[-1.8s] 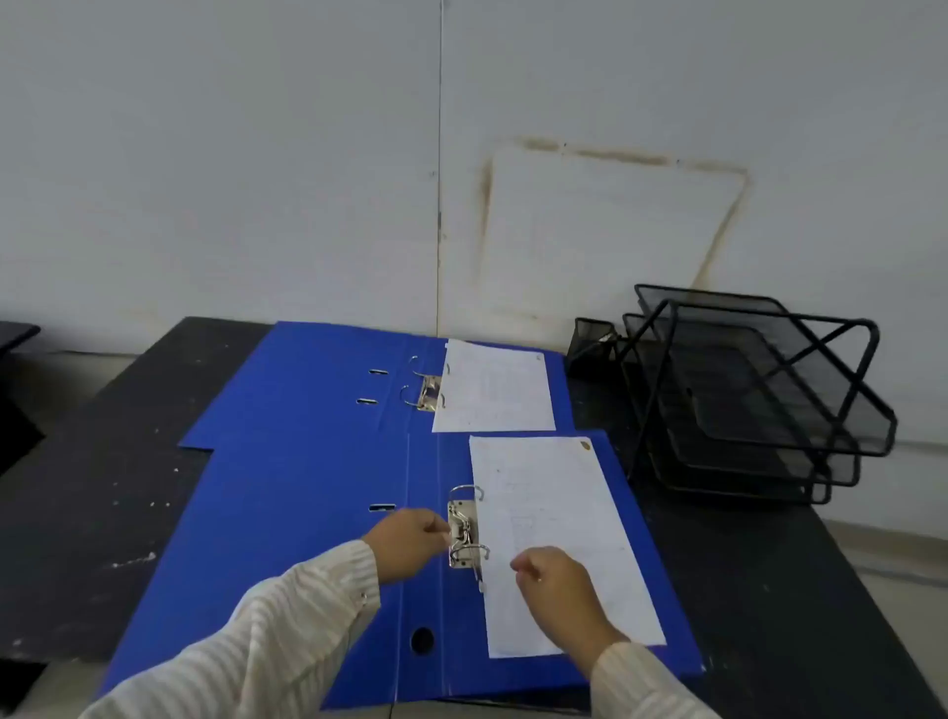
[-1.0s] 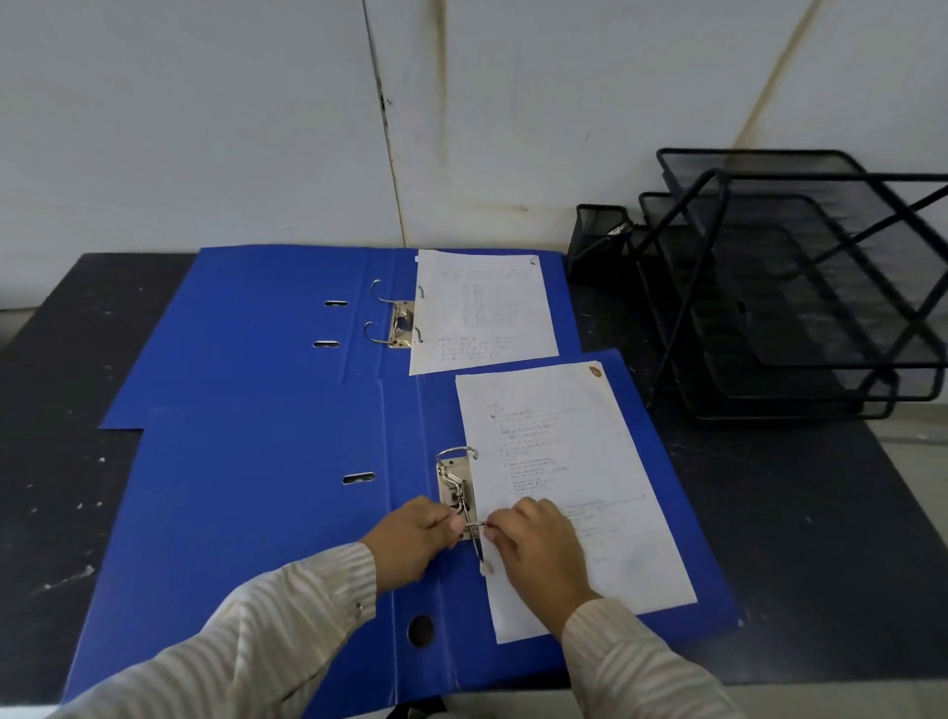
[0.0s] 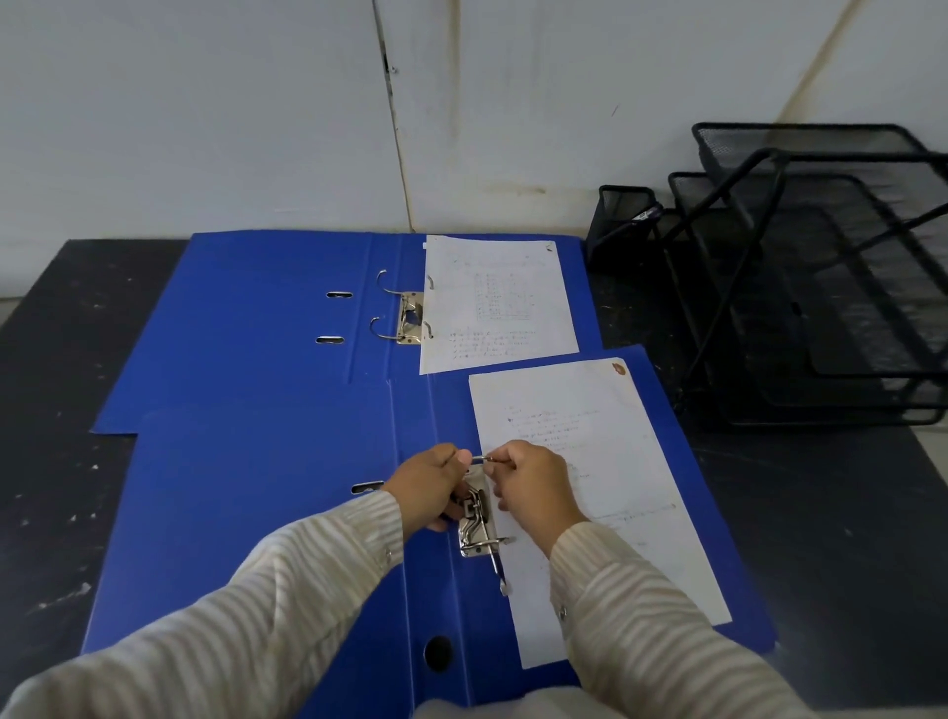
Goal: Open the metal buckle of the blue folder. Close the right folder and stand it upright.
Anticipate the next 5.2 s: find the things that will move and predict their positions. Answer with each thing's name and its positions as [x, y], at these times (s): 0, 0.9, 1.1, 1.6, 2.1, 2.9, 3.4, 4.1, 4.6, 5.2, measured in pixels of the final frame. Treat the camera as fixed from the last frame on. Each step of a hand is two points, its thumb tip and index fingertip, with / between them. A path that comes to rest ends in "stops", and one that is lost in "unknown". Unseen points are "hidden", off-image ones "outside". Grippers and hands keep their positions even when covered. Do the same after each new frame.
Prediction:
blue lever arch binder: [424, 526] [418, 558] [418, 558] [418, 558] [368, 568] [463, 610] [573, 518] [584, 524] [574, 518] [576, 511]
left hand: [465, 447]/[470, 472] [414, 525]/[410, 497] [365, 574]/[363, 549] [151, 679]/[125, 650] [24, 634]/[61, 624] [357, 594]/[368, 496] [500, 547]/[474, 476] [493, 545]/[446, 491] [476, 504]/[456, 480] [461, 424]/[447, 433]
right hand: [488, 462]/[484, 466] [498, 523]/[496, 493] [446, 579]/[442, 529] [371, 650]/[373, 585] [285, 637]/[311, 568] [317, 558]/[287, 477] [724, 453]/[636, 437] [712, 553]/[703, 514] [603, 559]/[604, 502] [498, 495]/[501, 445]

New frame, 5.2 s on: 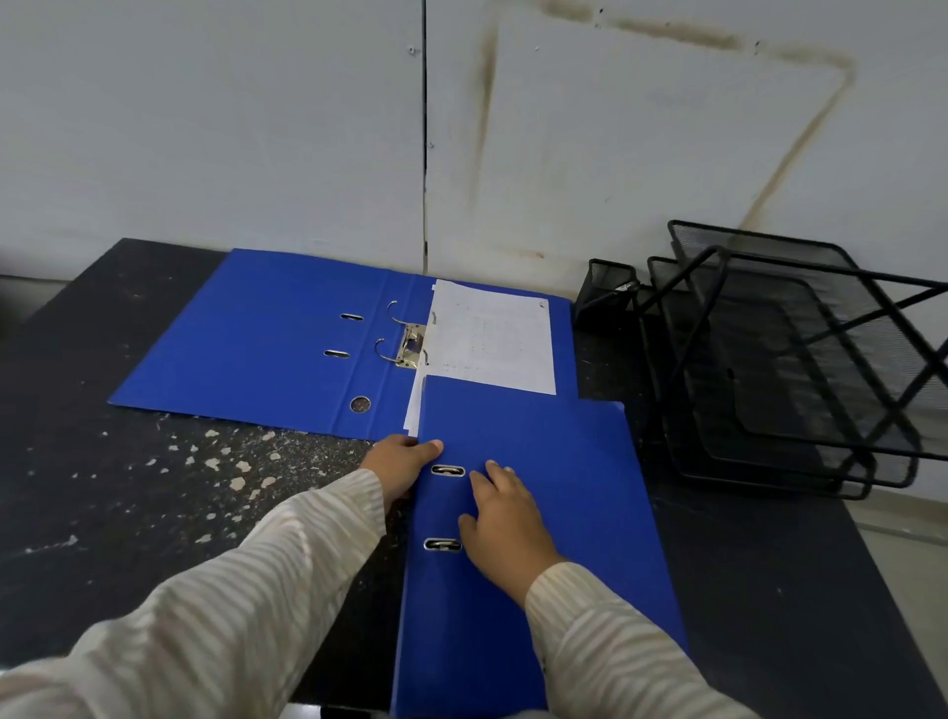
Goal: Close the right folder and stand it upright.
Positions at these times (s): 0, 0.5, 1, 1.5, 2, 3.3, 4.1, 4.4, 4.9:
left hand: [441, 439]/[427, 449] [447, 444]/[429, 448] [444, 436]/[427, 445] [441, 459]/[433, 448] [436, 457]/[414, 445] [449, 425]/[420, 441] [460, 530]/[424, 463] [462, 531]/[427, 467] [459, 528]/[433, 469]
right hand: [465, 506]/[474, 463] [464, 499]/[470, 460] [463, 517]/[473, 471] [460, 554]/[468, 501] [462, 544]/[466, 502] [474, 522]/[479, 467] [462, 540]/[485, 492] [470, 544]/[481, 508] [471, 545]/[482, 509]

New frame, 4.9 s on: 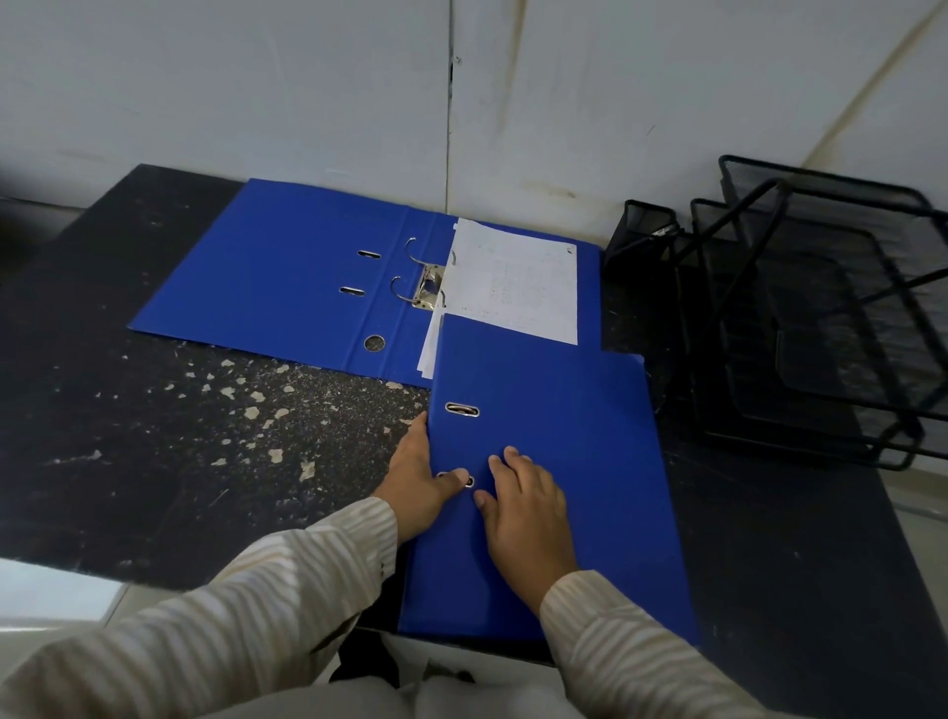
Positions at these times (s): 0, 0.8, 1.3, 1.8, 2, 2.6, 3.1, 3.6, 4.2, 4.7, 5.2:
blue lever arch binder: [545, 474] [545, 476] [546, 478] [545, 474] [544, 475] [545, 476] [546, 475] [547, 477] [546, 476] [547, 480] [522, 385]
left hand: [468, 470]/[444, 411] [459, 391]/[450, 386] [471, 401]/[453, 385] [474, 403]/[454, 383] [481, 403]/[450, 384] [469, 404]/[427, 376] [482, 470]/[431, 396] [475, 469]/[434, 448] [479, 477]/[437, 483] [462, 482]/[453, 459] [420, 470]/[426, 395]
right hand: [479, 486]/[492, 453] [487, 430]/[495, 403] [485, 434]/[495, 408] [487, 434]/[495, 410] [486, 435]/[496, 410] [499, 483]/[500, 453] [501, 486]/[500, 454] [494, 498]/[504, 459] [475, 504]/[501, 468] [444, 501]/[507, 451] [401, 465]/[486, 395]

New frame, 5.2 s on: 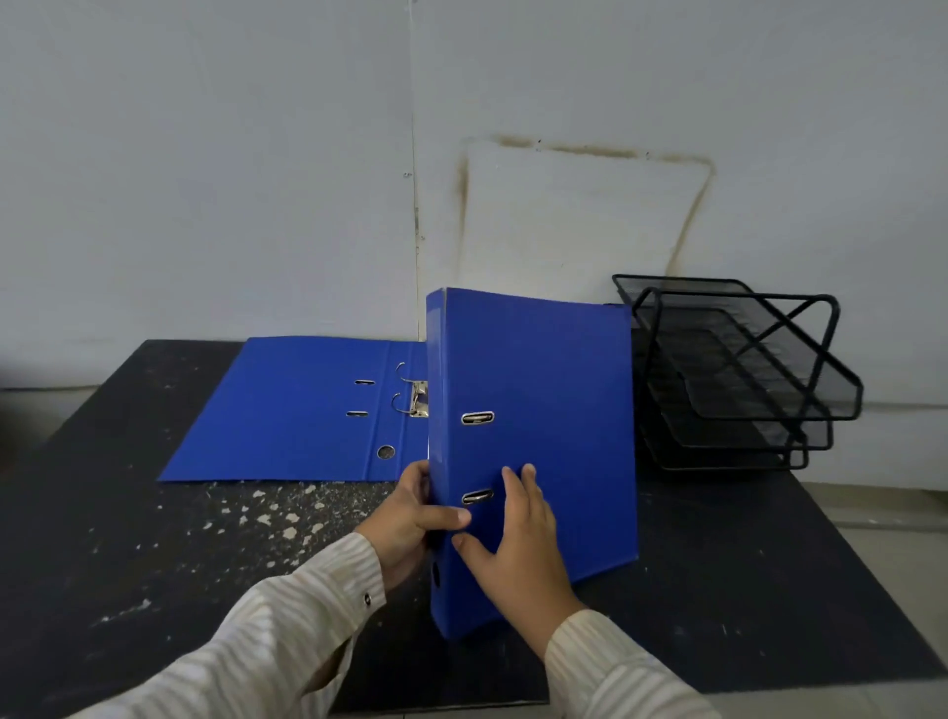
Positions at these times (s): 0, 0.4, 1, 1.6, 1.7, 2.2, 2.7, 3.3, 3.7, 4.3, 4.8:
blue lever arch binder: [530, 445] [546, 446] [560, 465] [514, 399] [496, 382] [295, 359] [77, 337] [79, 351] [91, 340] [109, 323] [115, 315]
left hand: [472, 523]/[457, 472] [460, 574]/[461, 479] [488, 582]/[509, 503] [477, 540]/[482, 474] [467, 526]/[465, 462] [302, 497]/[284, 439] [63, 451]/[37, 402] [35, 432]/[17, 385] [43, 415]/[29, 372] [57, 391]/[54, 356] [64, 382]/[62, 349]
right hand: [455, 524]/[505, 458] [435, 565]/[524, 496] [447, 562]/[547, 497] [439, 518]/[505, 440] [428, 508]/[483, 425] [265, 497]/[295, 395] [24, 441]/[41, 374] [7, 442]/[38, 394] [18, 422]/[49, 387] [48, 400]/[74, 366] [59, 392]/[84, 358]

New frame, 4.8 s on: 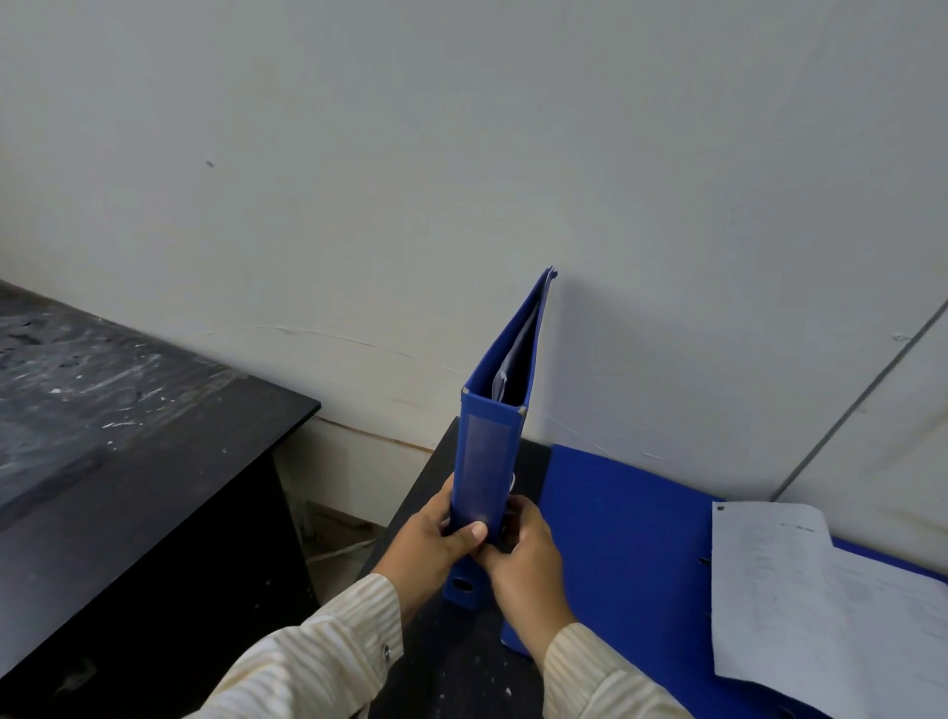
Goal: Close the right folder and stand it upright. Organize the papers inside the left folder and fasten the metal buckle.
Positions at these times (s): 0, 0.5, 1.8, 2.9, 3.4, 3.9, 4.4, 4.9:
blue lever arch binder: [498, 427] [503, 422] [502, 424] [463, 416] stops
white printed paper sheet: [781, 596] [781, 596] [781, 596] [781, 596] [836, 613] outside [942, 696] [942, 696]
left hand: [482, 527]/[473, 475] [490, 518]/[482, 467] [482, 543]/[459, 475] [654, 698]/[647, 697] [830, 691]/[827, 707] outside [801, 638]/[773, 612] [803, 626]/[821, 644]
right hand: [469, 533]/[493, 493] [476, 523]/[498, 485] [487, 543]/[508, 493] [677, 694]/[678, 656] outside/[874, 708] outside [879, 706]/[877, 661] [849, 692]/[841, 645]

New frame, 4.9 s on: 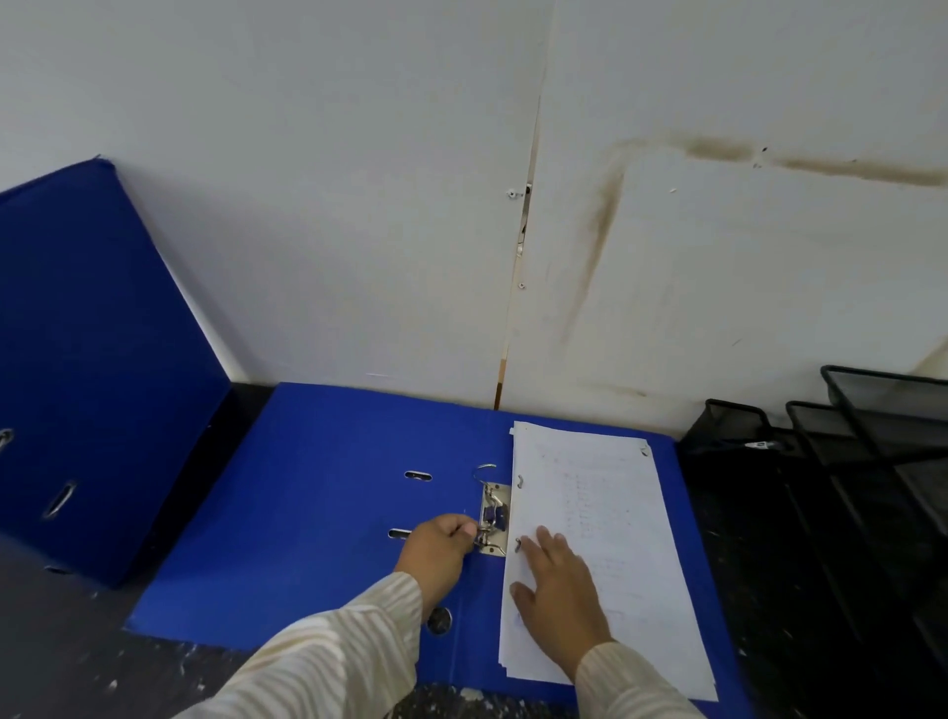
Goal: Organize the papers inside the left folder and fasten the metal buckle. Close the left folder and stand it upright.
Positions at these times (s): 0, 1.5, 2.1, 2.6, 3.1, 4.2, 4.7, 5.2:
blue lever arch binder: [452, 531] [451, 529] [450, 530] [453, 531] [453, 531] [438, 534] [443, 538] [433, 542]
left hand: [468, 521]/[482, 534] [488, 526]/[494, 540] [482, 531]/[487, 544] [461, 553]/[465, 529] [345, 602]/[341, 572] [186, 580]/[171, 565] [164, 576]/[144, 556] [126, 534]/[130, 492]
right hand: [513, 570]/[522, 525] [525, 549]/[510, 533] [518, 535]/[514, 537] [500, 588]/[517, 544] [408, 636]/[427, 584] [306, 622]/[357, 565] [310, 613]/[359, 565] [305, 582]/[355, 541]

